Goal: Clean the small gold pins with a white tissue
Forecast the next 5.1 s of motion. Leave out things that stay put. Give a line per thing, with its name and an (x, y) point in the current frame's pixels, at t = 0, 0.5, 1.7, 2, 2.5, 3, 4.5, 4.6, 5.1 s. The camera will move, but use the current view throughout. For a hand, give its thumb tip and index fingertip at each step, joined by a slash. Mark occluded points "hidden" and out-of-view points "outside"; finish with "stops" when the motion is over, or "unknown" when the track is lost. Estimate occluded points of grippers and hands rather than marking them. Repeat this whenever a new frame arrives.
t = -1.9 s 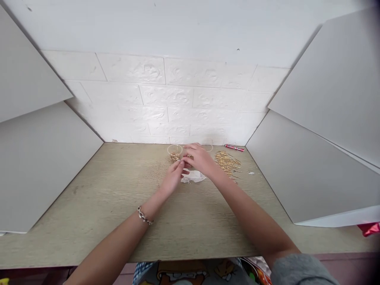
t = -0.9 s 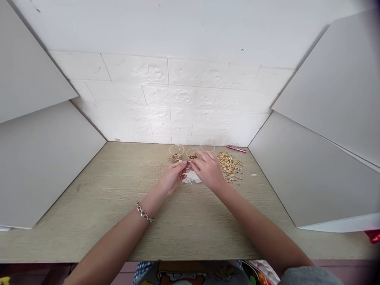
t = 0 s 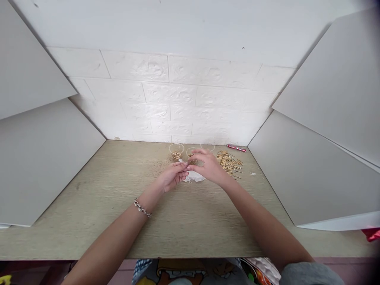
left hand: (188, 165)/(189, 167) (190, 165)/(188, 173) (190, 167)/(190, 172) (193, 170)/(193, 173) (193, 170)/(194, 172) (193, 170)/(194, 172) (191, 172)/(193, 175) stops
right hand: (191, 163)/(189, 160) (197, 151)/(194, 151) (197, 168)/(194, 169) (197, 169)/(196, 171) stops

